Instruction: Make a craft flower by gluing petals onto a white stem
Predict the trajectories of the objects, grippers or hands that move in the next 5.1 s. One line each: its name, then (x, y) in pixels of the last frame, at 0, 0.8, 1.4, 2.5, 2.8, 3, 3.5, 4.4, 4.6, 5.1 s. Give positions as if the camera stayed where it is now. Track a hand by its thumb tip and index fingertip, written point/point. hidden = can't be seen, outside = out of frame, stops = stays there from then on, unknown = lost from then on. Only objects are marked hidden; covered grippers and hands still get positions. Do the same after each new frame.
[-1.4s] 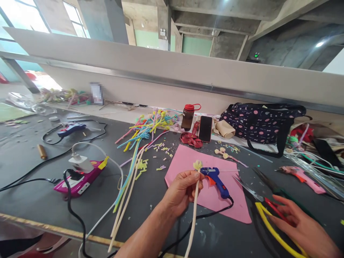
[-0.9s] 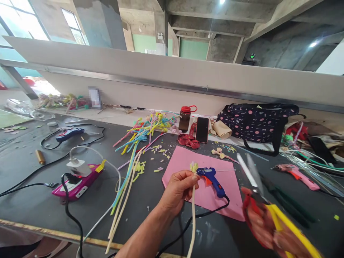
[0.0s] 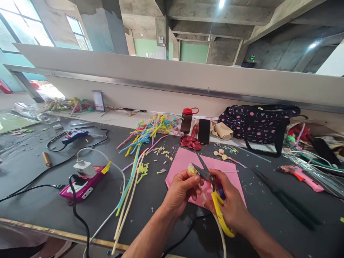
white stem with yellow-green flower bud: (210, 206) (209, 198) (207, 197) (206, 195) (205, 194) (204, 194) (203, 193) (208, 202) stops

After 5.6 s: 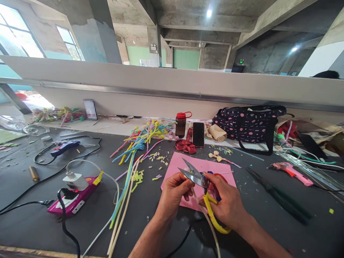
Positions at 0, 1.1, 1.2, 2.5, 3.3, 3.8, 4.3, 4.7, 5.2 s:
scissors with yellow and red handles: (205, 185) (209, 185) (215, 183) (206, 186) (205, 186) (215, 182) stops
white stem with yellow-green flower bud: (202, 206) (201, 207) (201, 207) (201, 208) (200, 208) (195, 207) (193, 207) stops
right hand: (203, 198)/(205, 175) (205, 197)/(207, 174) (209, 193)/(210, 172) (203, 201)/(205, 177) (203, 201)/(206, 177) (211, 193)/(209, 172) stops

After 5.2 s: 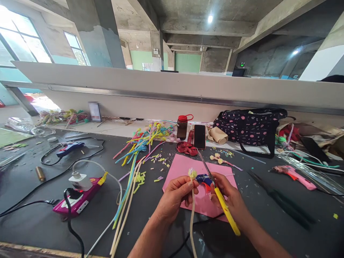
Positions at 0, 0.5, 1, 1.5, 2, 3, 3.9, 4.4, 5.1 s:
scissors with yellow and red handles: (214, 185) (215, 185) (216, 186) (215, 186) (216, 185) (217, 185) (214, 190) (209, 189) (208, 188)
white stem with yellow-green flower bud: (193, 209) (191, 209) (192, 211) (192, 214) (193, 216) (184, 217) (189, 212) stops
left hand: (194, 182)/(198, 186) (191, 182)/(195, 186) (194, 184)/(196, 189) (197, 189)/(197, 192) (200, 192)/(198, 194) (200, 186)/(193, 190) (194, 184)/(189, 189) stops
right hand: (210, 194)/(209, 176) (211, 196)/(210, 177) (211, 197)/(210, 178) (212, 197)/(210, 178) (213, 195)/(210, 177) (213, 194)/(211, 177) (212, 204)/(211, 179) (206, 204)/(209, 179) (206, 202)/(208, 179)

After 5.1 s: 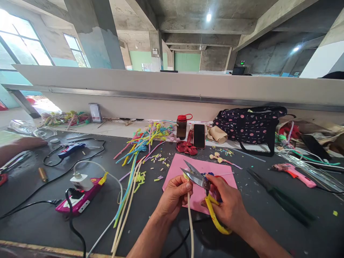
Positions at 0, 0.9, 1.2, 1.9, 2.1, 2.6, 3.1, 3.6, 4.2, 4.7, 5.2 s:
scissors with yellow and red handles: (206, 187) (209, 187) (217, 183) (207, 188) (212, 184) (216, 183) (216, 178) (212, 180) stops
white stem with yellow-green flower bud: (190, 210) (189, 209) (188, 210) (187, 211) (187, 210) (187, 211) (199, 217) (204, 218) (204, 214) (192, 215) (192, 215)
left hand: (191, 184)/(187, 188) (191, 183)/(187, 189) (192, 184)/(191, 189) (192, 185)/(189, 191) (191, 183)/(191, 189) (191, 184)/(194, 189) (195, 185)/(193, 190) (198, 183)/(197, 186) (193, 181)/(192, 183) (191, 180)/(193, 183) (191, 180)/(194, 184)
right hand: (205, 200)/(207, 178) (207, 198)/(209, 177) (213, 193)/(211, 174) (207, 203)/(207, 178) (209, 197)/(211, 174) (211, 193)/(212, 173) (216, 185)/(210, 176) (212, 187)/(207, 179) stops

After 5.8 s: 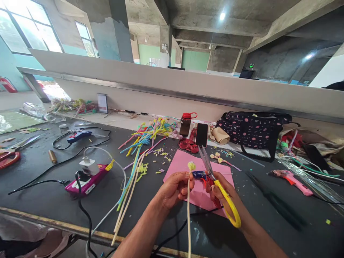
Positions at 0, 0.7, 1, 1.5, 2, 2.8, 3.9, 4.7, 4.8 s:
scissors with yellow and red handles: (212, 177) (218, 173) (220, 173) (216, 176) (214, 178) (208, 189) (196, 203) stops
white stem with yellow-green flower bud: (189, 205) (196, 216) (198, 233) (189, 243) (188, 243) (188, 235) (186, 229) stops
left hand: (190, 176)/(192, 179) (201, 190)/(203, 194) (198, 210)/(199, 215) (187, 214)/(188, 221) (185, 213)/(187, 218) (183, 206)/(186, 213) (181, 206)/(183, 210) stops
right hand: (212, 185)/(207, 177) (219, 178)/(210, 172) (221, 179)/(213, 174) (218, 183)/(211, 177) (214, 187)/(209, 178) (205, 199)/(202, 182) (196, 221)/(194, 192) (195, 223)/(194, 194) (195, 224)/(194, 194)

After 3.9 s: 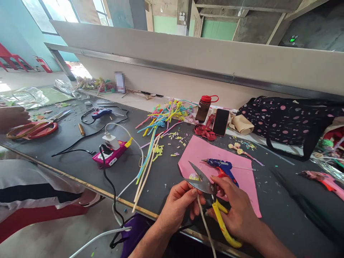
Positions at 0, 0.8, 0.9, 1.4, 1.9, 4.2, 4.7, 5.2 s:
scissors with yellow and red handles: (212, 191) (211, 190) (212, 190) (211, 189) (211, 190) hidden hidden (265, 217)
white stem with yellow-green flower bud: (203, 214) (202, 212) (202, 212) (201, 212) (200, 212) (201, 212) (202, 206) (203, 196)
left hand: (197, 191)/(199, 195) (198, 190)/(199, 194) (198, 190)/(199, 194) (197, 189)/(200, 193) (197, 189)/(199, 193) (206, 187)/(202, 189) (208, 177)/(205, 181) (217, 171)/(215, 173)

